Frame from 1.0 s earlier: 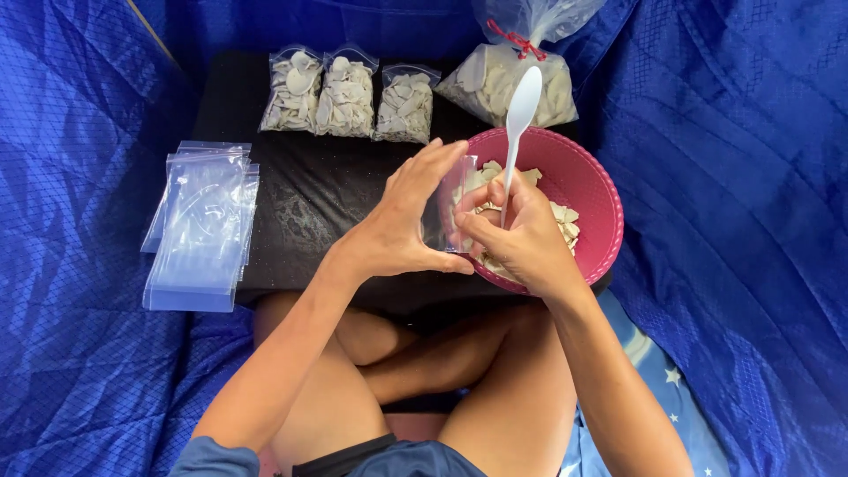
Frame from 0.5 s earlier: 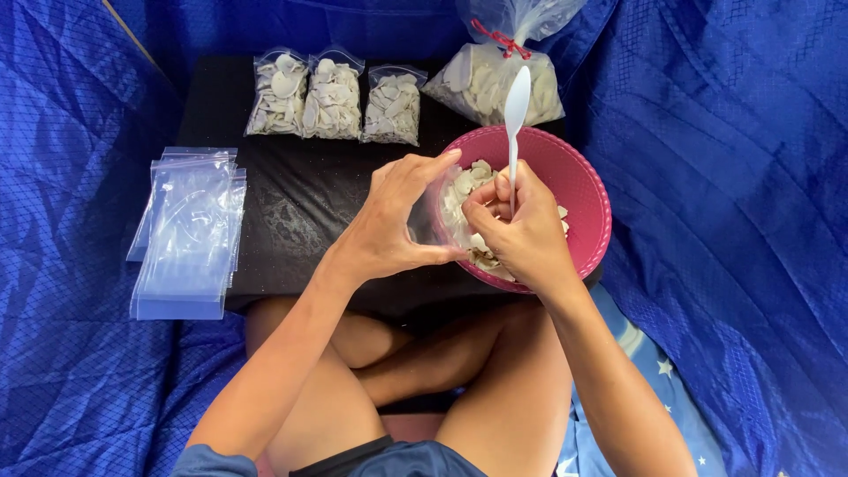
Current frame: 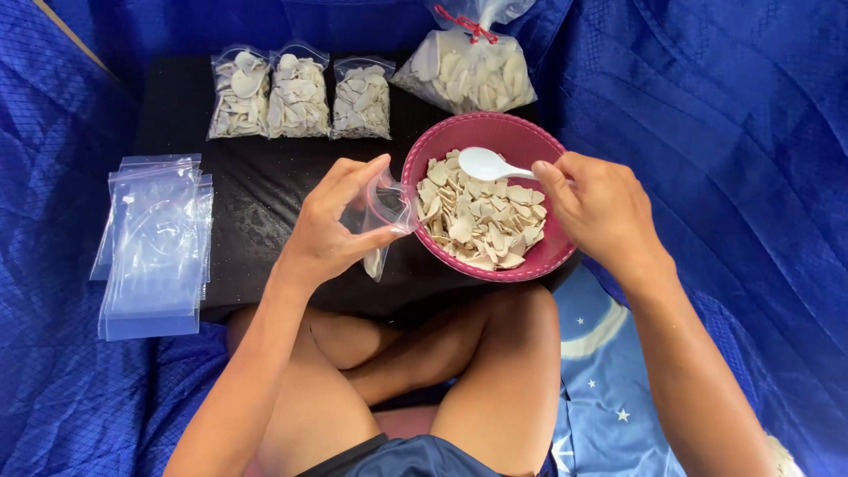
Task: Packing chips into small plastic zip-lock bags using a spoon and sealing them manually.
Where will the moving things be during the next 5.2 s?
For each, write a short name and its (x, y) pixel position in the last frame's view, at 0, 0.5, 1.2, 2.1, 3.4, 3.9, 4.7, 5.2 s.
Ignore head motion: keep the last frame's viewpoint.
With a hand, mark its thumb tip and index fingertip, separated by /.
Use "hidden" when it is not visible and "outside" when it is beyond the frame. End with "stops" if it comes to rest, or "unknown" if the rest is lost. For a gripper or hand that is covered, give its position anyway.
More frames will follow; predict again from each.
white plastic spoon: (510, 170) (514, 173) (506, 163) (416, 186) (541, 178) (548, 213) (522, 203) (427, 184)
small clear zip-lock bag with a few chips: (380, 223) (385, 233) (385, 232) (386, 237) (342, 215) (393, 214) (402, 220) (397, 225)
left hand: (408, 236)/(389, 158) (415, 250)/(390, 155) (413, 238)/(390, 158) (417, 242)/(386, 162) (332, 195)/(334, 189) (422, 214)/(380, 150) (439, 247)/(406, 153) (434, 247)/(399, 152)
right hand: (546, 164)/(558, 194) (528, 164)/(544, 172) (522, 153)/(526, 166) (439, 169)/(451, 174) (573, 168)/(572, 171) (568, 204)/(575, 212) (555, 196)/(550, 198) (449, 170)/(458, 173)

